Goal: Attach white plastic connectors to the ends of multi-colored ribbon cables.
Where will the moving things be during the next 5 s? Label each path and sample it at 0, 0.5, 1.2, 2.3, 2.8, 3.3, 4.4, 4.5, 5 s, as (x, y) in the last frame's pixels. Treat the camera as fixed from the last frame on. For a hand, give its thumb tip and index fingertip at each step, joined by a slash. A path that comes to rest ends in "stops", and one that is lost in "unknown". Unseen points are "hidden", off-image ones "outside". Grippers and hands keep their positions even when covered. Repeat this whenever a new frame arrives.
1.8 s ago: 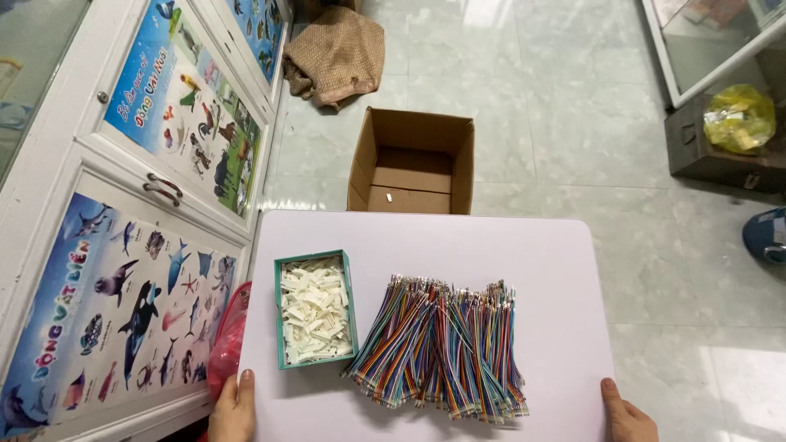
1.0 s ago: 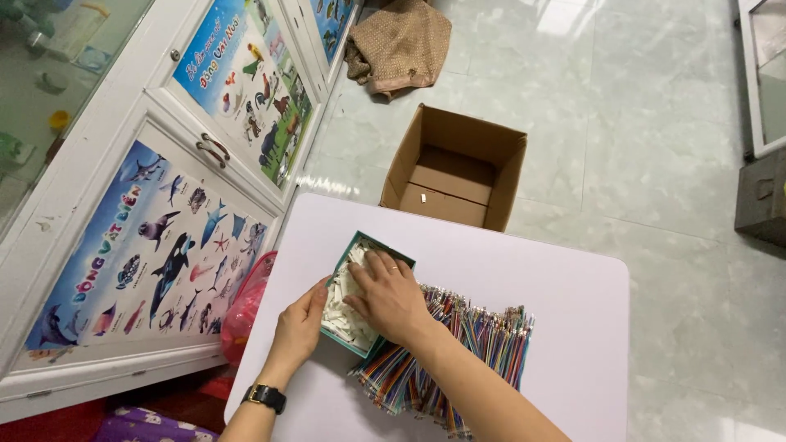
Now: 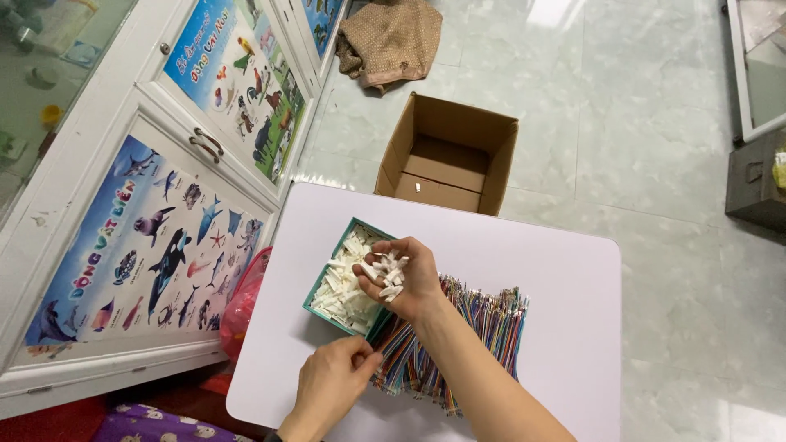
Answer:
handful of white plastic connectors: (386, 274) (460, 339) (472, 387) (507, 384) (499, 380) (491, 377) (513, 403) (512, 407) (512, 412)
multi-colored ribbon cable: (384, 344) (374, 337) (427, 325) (437, 399) (421, 397) (396, 395) (374, 392) stops
left hand: (375, 360)/(366, 368) (360, 384)/(365, 384) (441, 342)/(444, 345) (466, 367)/(470, 381) (460, 354)/(463, 374) (443, 358)/(451, 367) (432, 388)/(434, 397) stops
right hand: (393, 246)/(378, 245) (430, 303)/(417, 317) (440, 388)/(438, 400) (476, 328)/(469, 349) (465, 328)/(450, 332) (491, 343)/(451, 313) (474, 378)/(455, 368) stops

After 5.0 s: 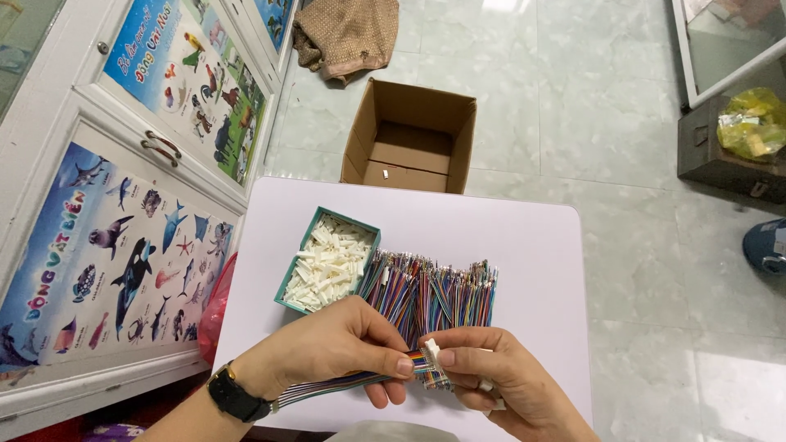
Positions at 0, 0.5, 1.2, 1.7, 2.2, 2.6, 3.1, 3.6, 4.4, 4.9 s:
handful of white plastic connectors: (488, 386) (487, 370) (478, 348) (477, 348) (473, 356) (463, 351) (456, 348) (502, 344) (477, 407) (458, 386)
multi-colored ribbon cable: (348, 382) (350, 374) (354, 371) (356, 377) (354, 379) (356, 368) (354, 362) (325, 380) (314, 384) (314, 384)
white plastic connector: (432, 352) (434, 347) (433, 349) (431, 352) (429, 353) (422, 347) (413, 345) (373, 389) stops
left hand: (406, 370)/(407, 380) (408, 363)/(409, 373) (408, 364)/(407, 375) (409, 369)/(411, 378) (409, 368)/(412, 388) (406, 359)/(403, 382) (403, 356)/(397, 377) (379, 379)/(361, 372) (381, 325)/(414, 342) (419, 313)/(433, 317)
right hand: (444, 357)/(425, 349) (445, 352)/(428, 346) (441, 359)/(430, 348) (440, 359)/(430, 352) (435, 362)/(428, 356) (428, 359)/(421, 348) (424, 355)/(413, 345) (494, 301)/(475, 289) (442, 383)/(468, 406) (433, 396)/(423, 405)

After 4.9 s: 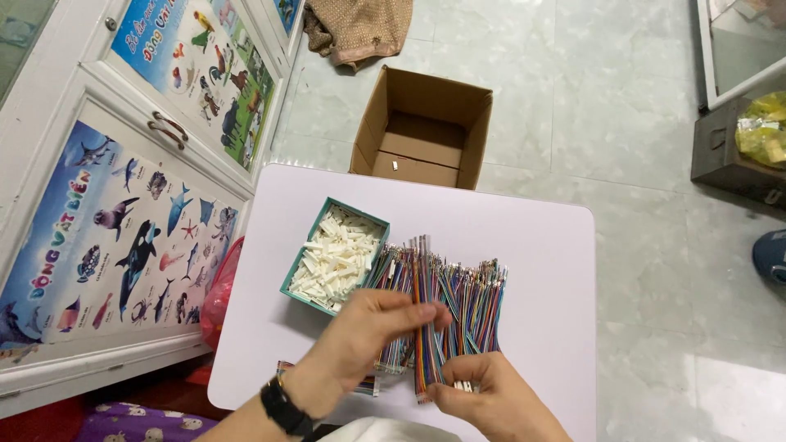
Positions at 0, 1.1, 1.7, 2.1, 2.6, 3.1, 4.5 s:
handful of white plastic connectors: (463, 387) (499, 362) (489, 371) (487, 365) (485, 359) hidden (480, 349)
multi-colored ribbon cable: (425, 319) (410, 383) (407, 389) (397, 389) (403, 386) (397, 375) (387, 379)
left hand: (428, 313)/(441, 317) (454, 347)/(458, 353) (449, 349)/(452, 360) (443, 344)/(445, 361) (443, 341)/(446, 351) (437, 336)/(447, 336) (434, 330)/(446, 334)
right hand: (438, 396)/(427, 405) (470, 304)/(456, 328) (466, 307)/(461, 339) (454, 317)/(427, 323) (459, 302)/(436, 318) (454, 302)/(433, 318) (494, 299)/(431, 289)

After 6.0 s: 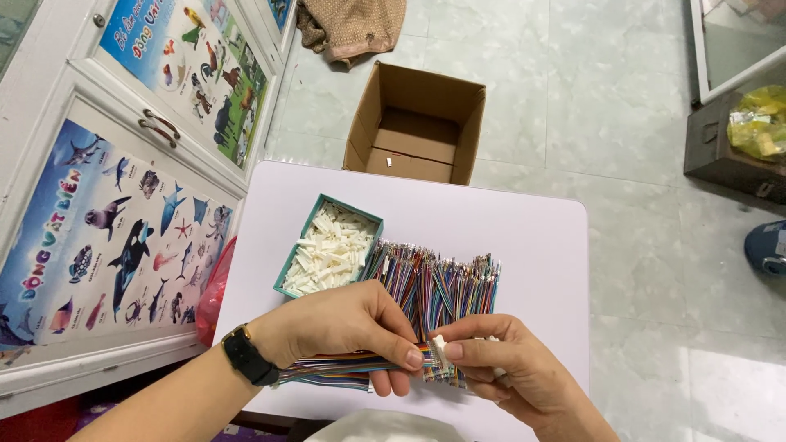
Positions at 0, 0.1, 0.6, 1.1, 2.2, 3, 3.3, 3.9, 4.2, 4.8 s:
handful of white plastic connectors: (496, 361) (496, 361) (493, 358) (485, 340) (479, 334) (466, 340) (475, 360) (479, 363) (478, 364) (474, 353)
multi-colored ribbon cable: (354, 362) (355, 364) (354, 365) (356, 364) (374, 343) (357, 351) (356, 324) (364, 320) (364, 319) (358, 329)
white plastic connector: (441, 349) (439, 347) (438, 343) (435, 335) (434, 323) (424, 323) (438, 310) (440, 307) (441, 307) (433, 310)
left hand: (416, 361)/(414, 377) (415, 364)/(413, 377) (414, 359)/(415, 372) (415, 360)/(410, 370) (410, 342)/(397, 355) (413, 342)/(404, 361) (403, 332)/(402, 325) (407, 335)/(412, 328) (408, 335)/(409, 331) (414, 332)/(419, 324)
right hand: (452, 351)/(440, 341) (451, 349)/(439, 341) (451, 347)/(439, 337) (441, 339)/(433, 331) (442, 327)/(434, 319) (430, 328)/(422, 323) (448, 312)/(438, 305) (452, 305)/(438, 299) (453, 309)/(440, 301) (442, 315)/(432, 308)

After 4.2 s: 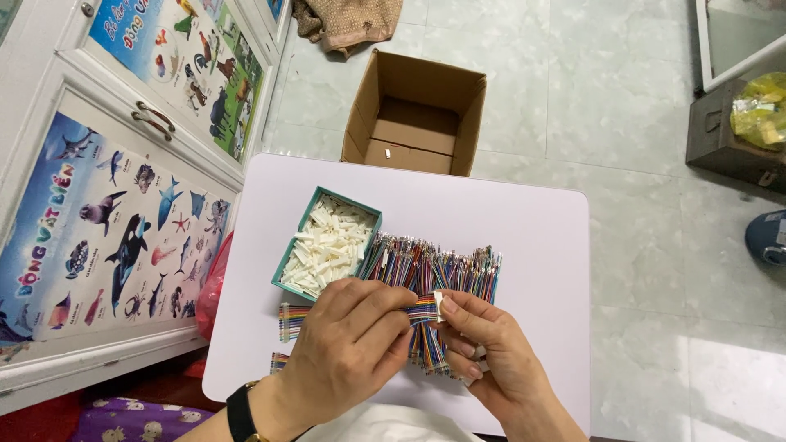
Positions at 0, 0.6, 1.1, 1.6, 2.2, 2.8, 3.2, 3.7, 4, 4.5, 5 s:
handful of white plastic connectors: (475, 361) (471, 350) (473, 338) (469, 329) (473, 349) (478, 372) (467, 387) (468, 399) (472, 392) (478, 377) (485, 361)
multi-colored ribbon cable: (357, 316) (351, 325) (350, 331) (329, 347) (318, 362) stops
multi-colored ribbon cable: hidden hidden hidden hidden (428, 301) (426, 302) (406, 313) (406, 320) (402, 374) (392, 390) (391, 389)
white plastic connector: (438, 304) (430, 307) (430, 316) (399, 349) hidden hidden hidden hidden hidden hidden hidden
left hand: (405, 332)/(405, 328) (411, 329)/(416, 321) (404, 315)/(393, 331) (377, 341)/(369, 353) (434, 360)/(437, 344) (431, 372)/(449, 369) (402, 288)/(419, 295) (391, 256)/(410, 257) (443, 331)/(446, 340) (440, 353)/(446, 362) (438, 349)/(447, 355)
right hand: (450, 306)/(438, 298) (439, 312)/(429, 305) (438, 319)/(428, 309) (435, 321)/(427, 316) (481, 314)/(470, 333) (435, 366)/(428, 380) (425, 388)/(419, 397) (422, 400)/(411, 400) (476, 311)/(452, 313) (456, 309)/(440, 326) (456, 303)/(440, 322)

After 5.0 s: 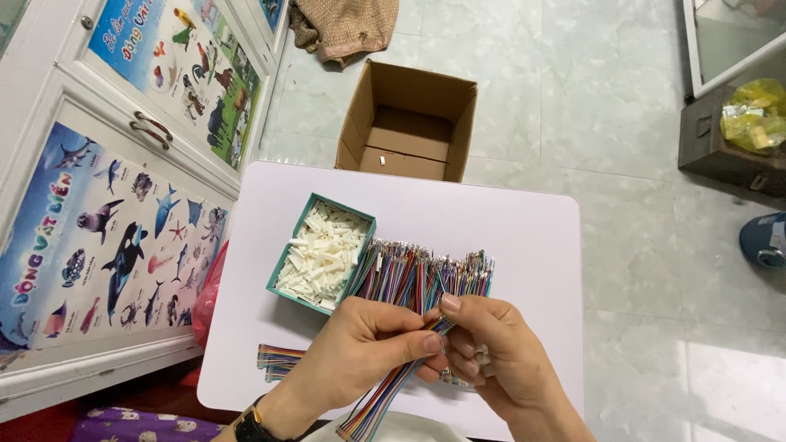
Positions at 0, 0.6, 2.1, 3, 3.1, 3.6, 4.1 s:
handful of white plastic connectors: (483, 357) (475, 360) (489, 334) (485, 330) (485, 342) (480, 364) (471, 371)
left hand: (436, 344)/(444, 350) (430, 344)/(428, 352) (428, 340)/(433, 343) (424, 341)/(431, 344) (430, 343)/(435, 349) stops
right hand: (454, 300)/(439, 319) (446, 303)/(442, 336) (443, 318)/(436, 317) (445, 318)/(433, 309) (442, 320)/(426, 324) (447, 310)/(431, 323) (441, 315)/(419, 325)

